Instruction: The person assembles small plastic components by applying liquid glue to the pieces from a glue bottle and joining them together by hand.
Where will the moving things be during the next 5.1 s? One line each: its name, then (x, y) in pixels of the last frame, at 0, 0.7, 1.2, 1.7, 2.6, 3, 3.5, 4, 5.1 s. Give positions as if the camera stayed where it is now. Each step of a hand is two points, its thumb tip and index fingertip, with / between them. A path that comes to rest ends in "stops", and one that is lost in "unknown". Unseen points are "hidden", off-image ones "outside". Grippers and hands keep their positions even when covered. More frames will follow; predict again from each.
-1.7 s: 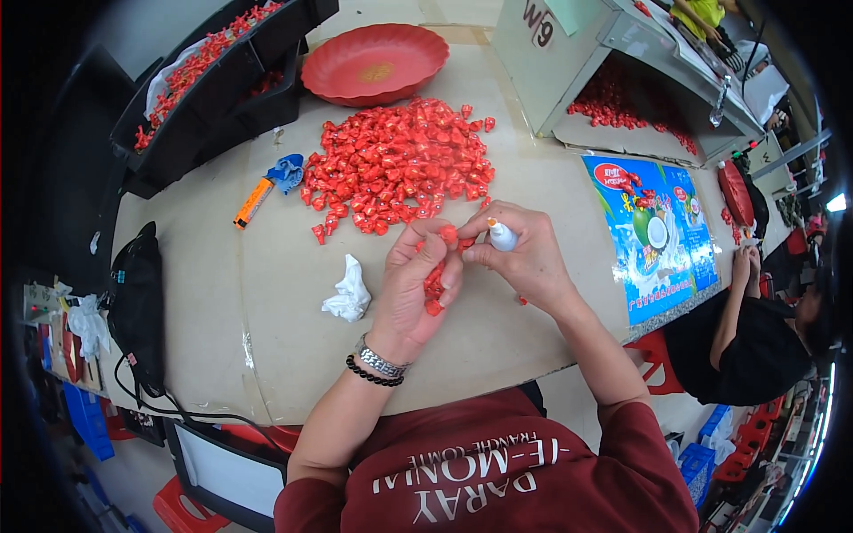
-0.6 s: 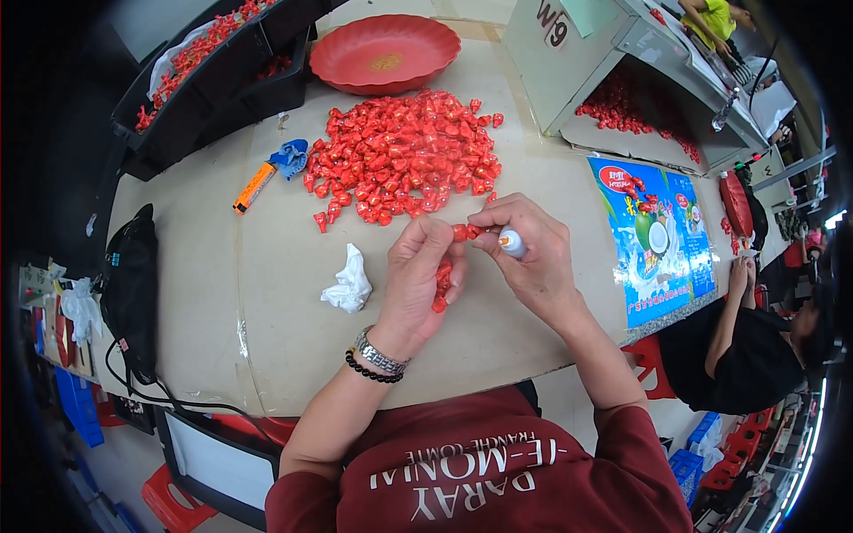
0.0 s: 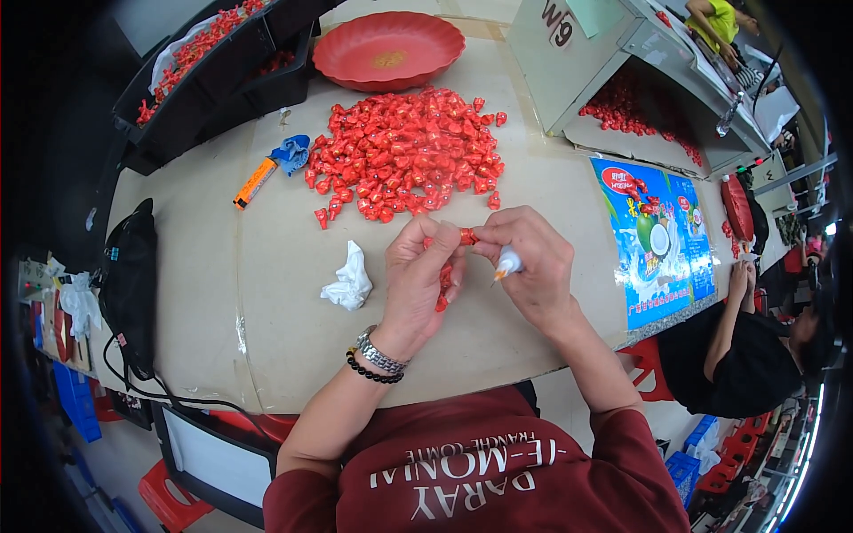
small white glue bottle: (508, 261) (508, 248) (519, 235) (499, 249) (490, 255) (493, 259) (494, 245) (662, 221) (529, 192)
small red and gold plastic piece: (471, 237) (465, 241) (474, 229) (463, 241) (463, 246) (463, 248) (468, 236) (638, 208) hidden
rounded red plastic piece: (462, 236) (459, 240) (466, 229) (455, 241) (449, 244) (451, 247) (451, 235) (633, 208) hidden
left hand: (446, 224)/(447, 241) (442, 224)/(439, 248) (454, 223)/(457, 244) (447, 237)/(443, 256) (450, 240)/(449, 260) (451, 244)/(446, 267) (454, 237)/(444, 253) (451, 245)/(470, 236) (441, 221)/(471, 218)
right hand: (476, 245)/(486, 232) (466, 250)/(472, 235) (476, 234)/(483, 227) (469, 243)/(478, 241) (462, 253)/(480, 250) (461, 259)/(481, 252) (471, 241)/(486, 240) (645, 209)/(642, 214) (514, 204)/(520, 170)

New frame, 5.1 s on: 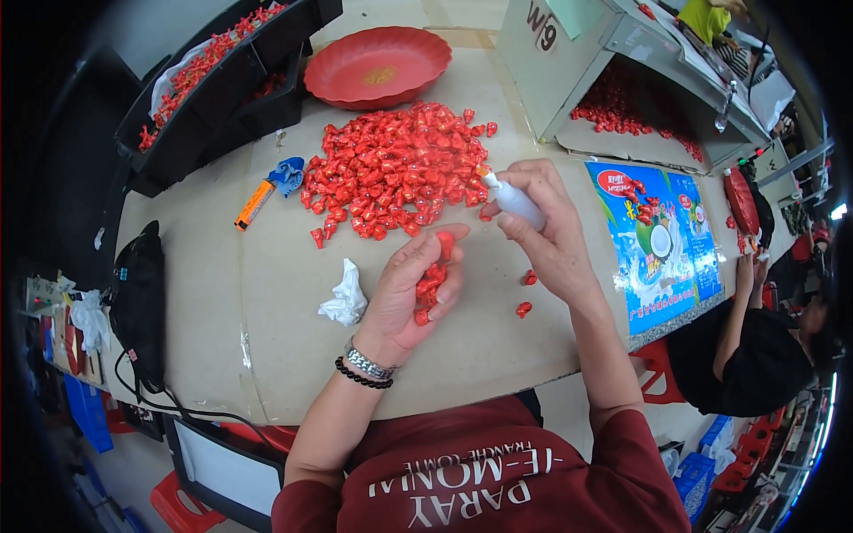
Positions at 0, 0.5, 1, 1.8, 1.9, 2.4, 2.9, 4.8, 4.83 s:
small white glue bottle: (516, 203) (549, 227) (532, 257) (528, 257) (529, 257) (527, 256) (529, 258) (532, 278) (532, 279)
handful of red plastic pieces: (428, 289) (428, 293) (440, 296) stops
rounded red plastic piece: (445, 241) (448, 241) (453, 253) (457, 254) (457, 253) (457, 252) (456, 250) (440, 251) (440, 251)
left hand: (429, 236)/(459, 231) (435, 239)/(453, 242) (443, 244)/(464, 257) (444, 244)/(464, 260) (443, 244)/(464, 261) (441, 238)/(463, 258) (444, 242)/(457, 247) (431, 238)/(454, 256) (433, 239)/(456, 258)
right hand: (501, 216)/(506, 181) (546, 232)/(557, 210) (521, 271)/(534, 246) (513, 270)/(532, 246) (515, 270)/(535, 246) (515, 271)/(538, 252) (513, 270)/(538, 248) (528, 284)/(548, 256) (523, 286)/(542, 261)

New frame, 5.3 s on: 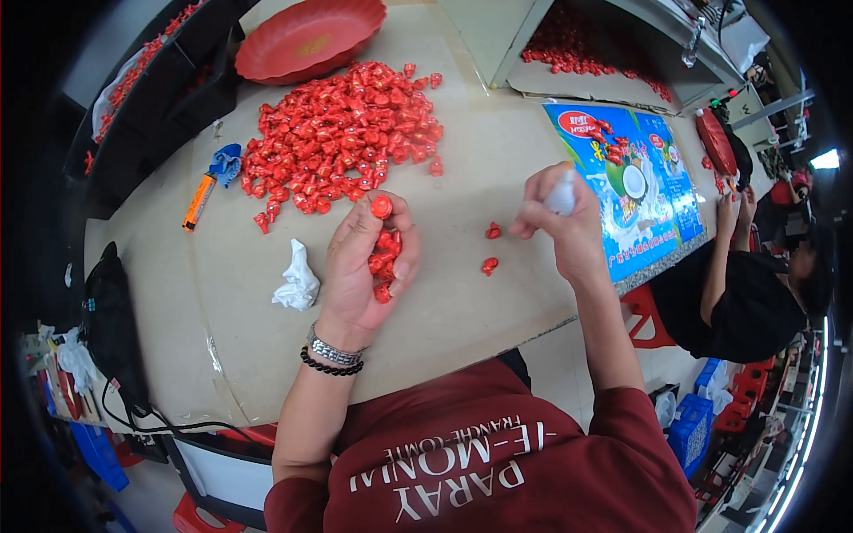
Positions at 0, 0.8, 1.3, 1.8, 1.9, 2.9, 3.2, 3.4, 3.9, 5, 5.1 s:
small white glue bottle: (562, 196) (526, 251) (513, 220) (505, 235) (505, 236) (467, 241) (477, 243) (482, 236) (458, 245) (624, 181) (620, 178)
handful of red plastic pieces: (384, 261) (397, 273) (415, 274) hidden hidden (405, 283) (416, 273) (412, 276) (402, 283) (379, 271) (375, 274)
small red and gold plastic piece: (493, 231) (497, 246) (455, 216) (446, 230) (446, 234) (430, 235) (435, 234) (435, 227) (426, 237) (606, 170) (601, 167)
rounded red plastic piece: (381, 207) (415, 214) (437, 223) (438, 229) (437, 232) (421, 233) (428, 233) (428, 225) (414, 232) (598, 169) (593, 167)
left hand: (366, 201)/(397, 209) (398, 212)/(418, 210) (427, 223)/(434, 221) (429, 231)/(432, 230) (429, 230)/(431, 233) (415, 227)/(413, 239) (419, 228)/(419, 240) (421, 219)/(420, 232) (410, 229)/(403, 241) (392, 236)/(400, 220) (386, 233)/(395, 220)
right hand: (520, 208)/(527, 187) (508, 251)/(508, 244) (461, 227)/(471, 214) (452, 243)/(460, 228) (451, 245)/(457, 229) (430, 240)/(439, 232) (437, 239)/(443, 232) (440, 233)/(445, 224) (428, 240)/(435, 230) (609, 178)/(612, 177) (608, 178)/(609, 176)

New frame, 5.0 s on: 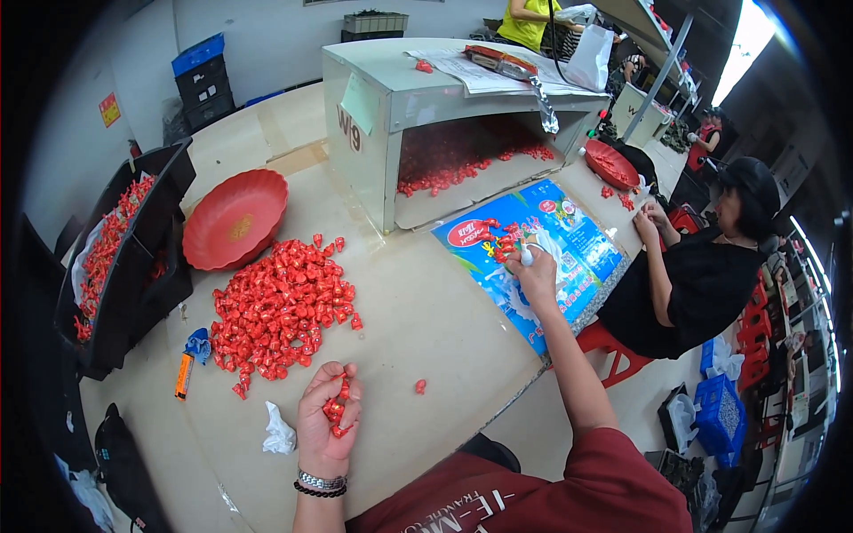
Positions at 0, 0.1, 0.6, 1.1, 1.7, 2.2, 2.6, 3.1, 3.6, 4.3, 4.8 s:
small white glue bottle: (525, 256) (521, 254) (441, 277) (361, 314) (386, 330) (381, 349) (381, 352) (382, 348) stops
left hand: (336, 381)/(338, 367) (330, 380)/(334, 369) (325, 365)/(329, 349) (307, 360)/(329, 349) (306, 359)/(332, 366) (313, 360)/(333, 371) (318, 360)/(334, 374) (316, 360)/(335, 371) (315, 359)/(338, 366) (316, 359)/(335, 363) (320, 365)/(326, 359)
right hand: (511, 260)/(513, 258) (510, 260)/(511, 257) (416, 293)/(413, 283) (354, 331)/(343, 301) (384, 341)/(390, 314) (377, 366)/(379, 343) (374, 368)/(377, 346) (374, 363)/(378, 342) stops

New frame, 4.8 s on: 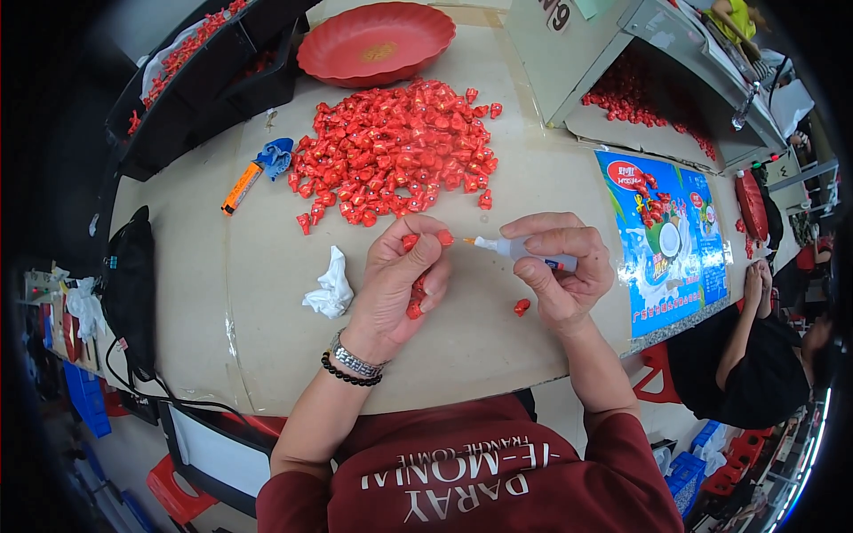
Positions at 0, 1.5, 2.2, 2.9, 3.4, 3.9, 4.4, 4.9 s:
small white glue bottle: (533, 252) (562, 307) (553, 278) (520, 295) (524, 296) (542, 271) (535, 270) (537, 260)
handful of red plastic pieces: (416, 293) (410, 287) (431, 303) (439, 312) (436, 312) (433, 309) (441, 294) (438, 300)
small red and gold plastic piece: (521, 306) (521, 306) (504, 264) (484, 269) (480, 272) (488, 256) (480, 257) (475, 258)
rounded red plastic piece: (444, 239) (426, 228) (461, 251) (476, 265) (473, 269) (479, 254) (472, 256) (467, 257)
left hand: (429, 235)/(437, 232) (396, 220)/(429, 225) (435, 237)/(459, 252) (466, 251)/(460, 269) (465, 251)/(459, 271) (470, 252)/(473, 261) (465, 254)/(470, 261) (466, 258)/(465, 261)
right hand: (514, 260)/(533, 244) (533, 308)/(553, 298) (498, 276)/(511, 258) (485, 280)/(499, 266) (476, 288)/(497, 268) (494, 263)/(501, 255) (487, 264)/(491, 263) (487, 268)/(494, 265)

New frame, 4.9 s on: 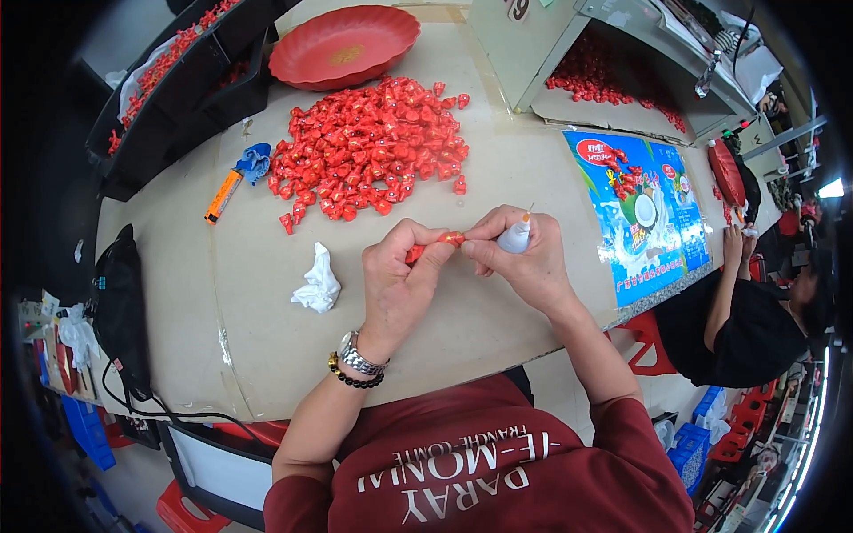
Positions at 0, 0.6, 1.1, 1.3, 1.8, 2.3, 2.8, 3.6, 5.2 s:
small white glue bottle: (516, 236) (491, 245) (481, 246) (476, 241) (476, 232) (480, 226) (478, 244) (480, 241) (666, 222)
handful of red plastic pieces: (424, 283) (421, 290) (416, 293) (414, 292) (414, 287) (411, 285) (413, 289) (415, 286) (405, 276)
small red and gold plastic piece: (456, 239) (449, 244) (441, 246) (438, 242) (441, 235) (443, 229) (440, 243) (441, 240) (634, 197)
rounded red plastic piece: (448, 239) (434, 247) (426, 246) (423, 241) (423, 232) (425, 224) (426, 241) (425, 236) (626, 194)
left hand: (447, 239)/(447, 242) (433, 240)/(436, 252) (431, 241)/(430, 257) (429, 238)/(428, 254) (428, 232)/(427, 244) (432, 225)/(429, 238) (432, 239)/(428, 252) (435, 236)/(429, 248) (409, 220)/(436, 211)
right hand: (469, 248)/(475, 244) (452, 249)/(458, 245) (445, 253)/(455, 250) (445, 251)/(454, 249) (446, 244)/(454, 243) (450, 237)/(455, 237) (446, 252)/(454, 246) (451, 248)/(460, 242) (644, 205)/(644, 206)

